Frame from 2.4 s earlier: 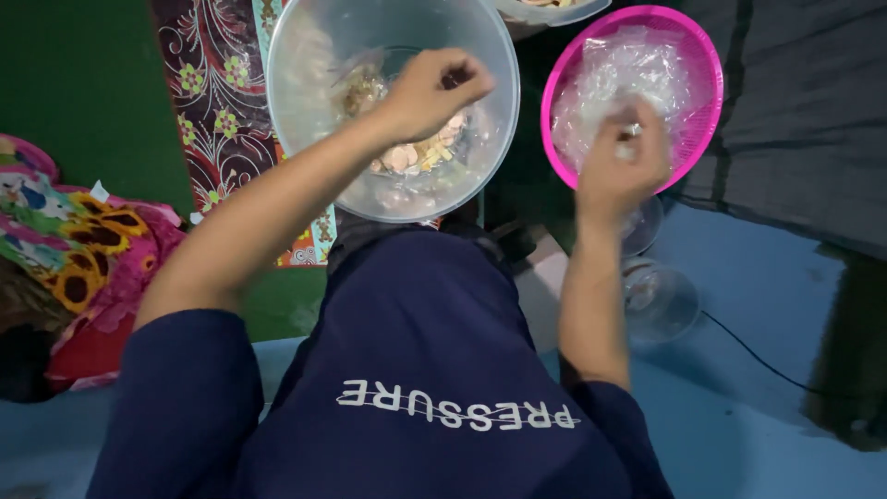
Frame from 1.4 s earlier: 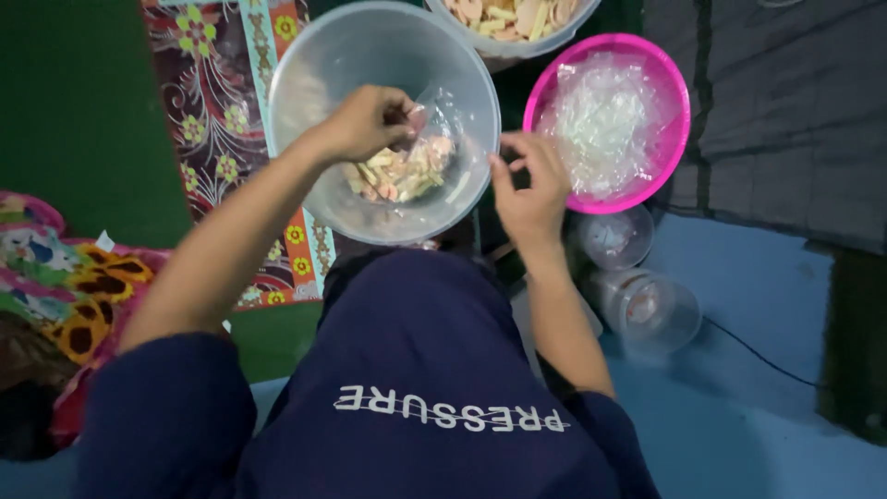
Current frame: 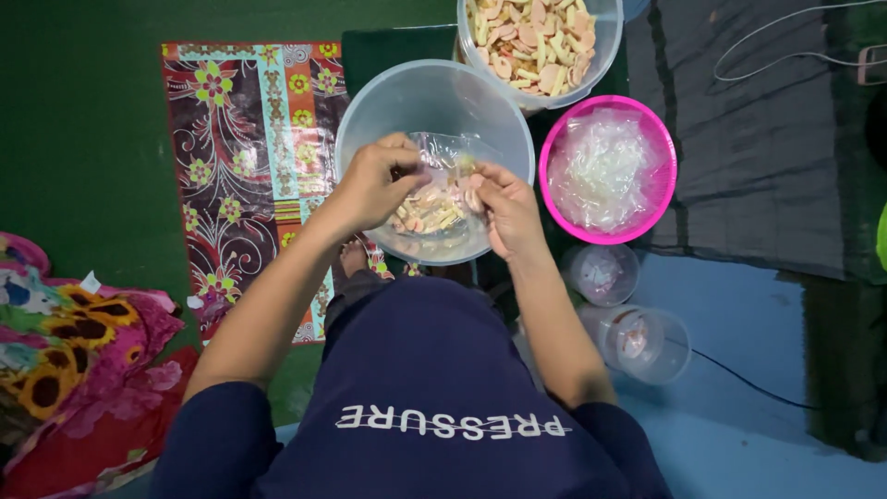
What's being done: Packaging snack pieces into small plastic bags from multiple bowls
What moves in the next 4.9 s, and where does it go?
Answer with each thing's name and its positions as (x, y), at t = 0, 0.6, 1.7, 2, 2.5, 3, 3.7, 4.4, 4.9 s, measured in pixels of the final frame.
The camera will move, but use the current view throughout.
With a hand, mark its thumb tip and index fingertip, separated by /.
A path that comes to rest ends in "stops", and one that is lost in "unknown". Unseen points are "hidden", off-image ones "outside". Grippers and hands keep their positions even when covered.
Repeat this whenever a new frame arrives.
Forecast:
small clear plastic snack bag: (446, 164) (443, 131) (651, 50) (618, 169) hidden hidden hidden hidden hidden
small clear plastic snack bag: hidden hidden hidden hidden (378, 151) (448, 183) (444, 176) (538, 95) (566, 7)
left hand: (425, 184)/(430, 176) (413, 148)/(420, 115) (417, 153)/(423, 141) (425, 179)/(429, 167) (393, 175)/(397, 169) (458, 182)/(456, 184) (438, 196)/(429, 191) (434, 182)/(424, 161) (395, 215)/(389, 208)
right hand: (471, 180)/(471, 167) (482, 179)/(481, 155) (680, 55)/(680, 54) (642, 174)/(652, 169) (594, 180)/(611, 162) (470, 195)/(477, 183) (451, 200)/(455, 199) (533, 110)/(540, 110) outside

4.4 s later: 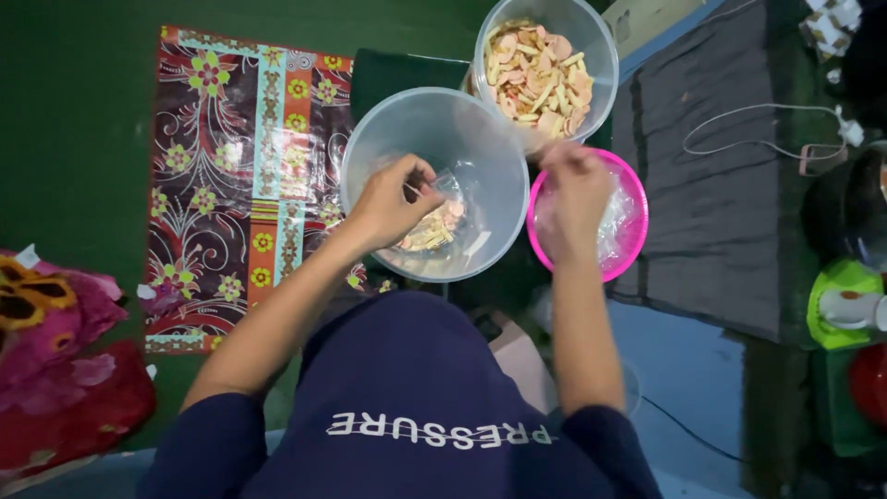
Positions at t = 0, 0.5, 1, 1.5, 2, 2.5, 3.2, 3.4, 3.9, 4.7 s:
small clear plastic snack bag: (543, 139) (572, 68) (613, 173) hidden hidden hidden hidden hidden hidden hidden
small clear plastic snack bag: hidden hidden hidden (381, 164) (427, 198) (470, 180) (428, 205) (436, 208) (490, 218) (601, 108)
left hand: (439, 202)/(432, 181) (398, 227)/(393, 219) (398, 191)/(398, 187) (399, 190)/(396, 187) (446, 185)/(439, 183) (445, 174)/(441, 173) (429, 213)/(422, 213) (426, 218)/(415, 220) (475, 221)/(478, 214) (447, 233)/(443, 216)
right hand: (537, 151)/(544, 152) (604, 62)/(593, 55) (626, 189)/(630, 163) (562, 252)/(565, 235) (547, 247)/(553, 236) (479, 179)/(485, 173) (429, 214)/(441, 209) (443, 218)/(443, 219) (492, 231)/(513, 220) (622, 132)/(628, 117)

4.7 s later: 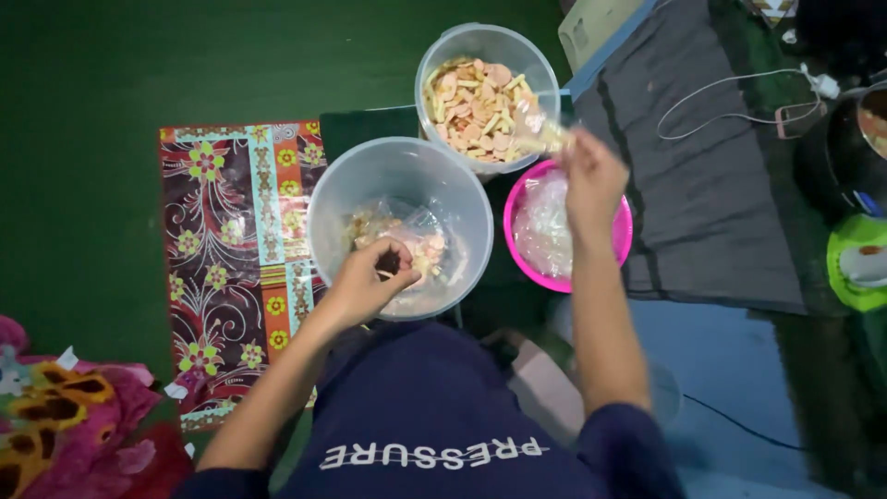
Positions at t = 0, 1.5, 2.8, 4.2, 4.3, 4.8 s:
small clear plastic snack bag: hidden (370, 228) (384, 237) (466, 263) (469, 256) (510, 97)
left hand: (413, 275)/(407, 259) (393, 215)/(379, 201) (381, 252)/(385, 248) (447, 259)/(444, 244) (443, 251)/(438, 239) (364, 282)/(359, 268)
right hand: (561, 148)/(563, 133) (545, 247)/(544, 227) (401, 245)/(405, 232) (481, 257)/(480, 253) (487, 244)/(488, 239) (530, 88)/(528, 84)

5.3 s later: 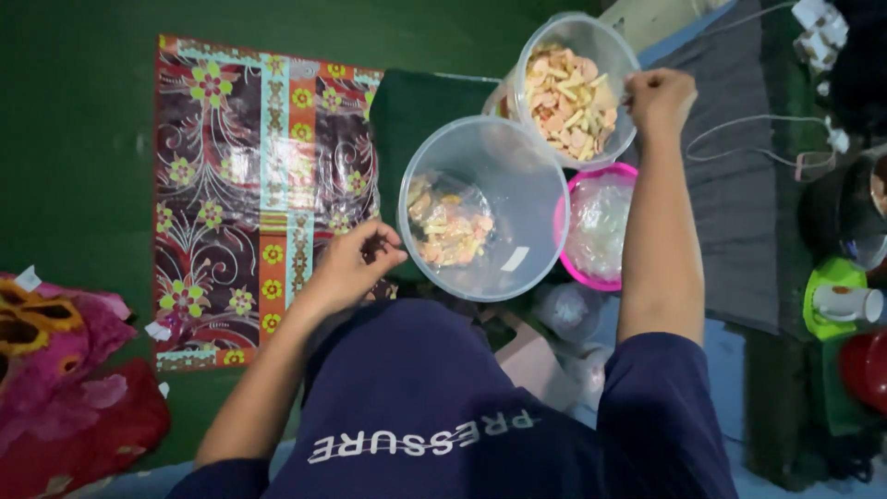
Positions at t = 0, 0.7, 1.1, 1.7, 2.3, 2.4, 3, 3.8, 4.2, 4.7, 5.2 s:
small clear plastic snack bag: (615, 94) (609, 213) hidden hidden hidden hidden hidden hidden hidden hidden hidden
small clear plastic snack bag: hidden hidden hidden (515, 215) (494, 223) (492, 220) (516, 231) (630, 85) (606, 206) hidden hidden
left hand: (402, 256)/(398, 248) (458, 202)/(459, 188) (452, 189)/(447, 193) (504, 211)/(497, 183) (493, 243)/(488, 245) (495, 245)/(491, 246) (502, 223)/(501, 210) (479, 238)/(474, 225) (469, 225)/(464, 213) (434, 208)/(432, 202) (433, 209)/(440, 192)
right hand: (633, 78)/(627, 84) (600, 230)/(600, 210) (587, 276)/(593, 266) (534, 218)/(536, 215) (487, 238)/(497, 233) (497, 237)/(499, 238) (534, 223)/(527, 218) (654, 76)/(658, 76) (619, 206)/(616, 199) (579, 265)/(587, 249) (593, 273)/(591, 270)

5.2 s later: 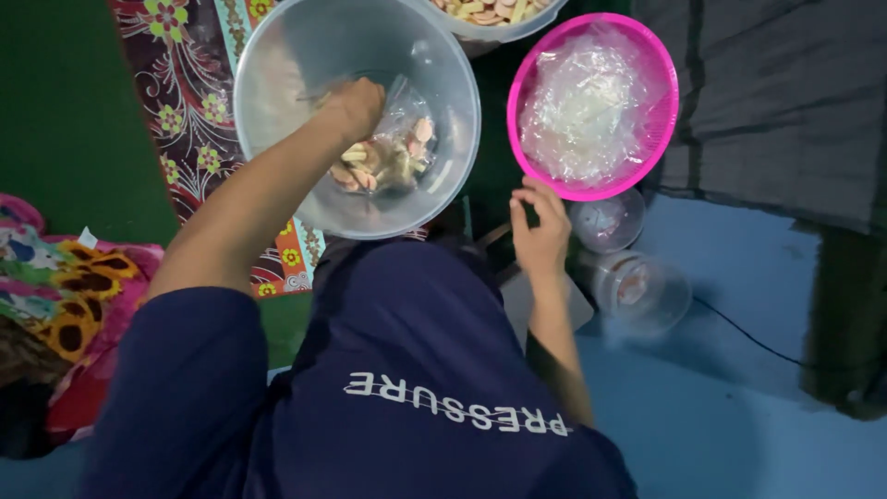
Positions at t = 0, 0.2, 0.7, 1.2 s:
small clear plastic snack bag: (394, 125) (390, 126) (356, 123) (364, 127)
left hand: (365, 134)/(372, 112) (378, 143)/(359, 126) (342, 142)/(333, 137) (336, 116)/(330, 114)
right hand: (516, 200)/(514, 196) (450, 176)/(460, 150) (367, 135)/(369, 129) (372, 158)/(384, 137)

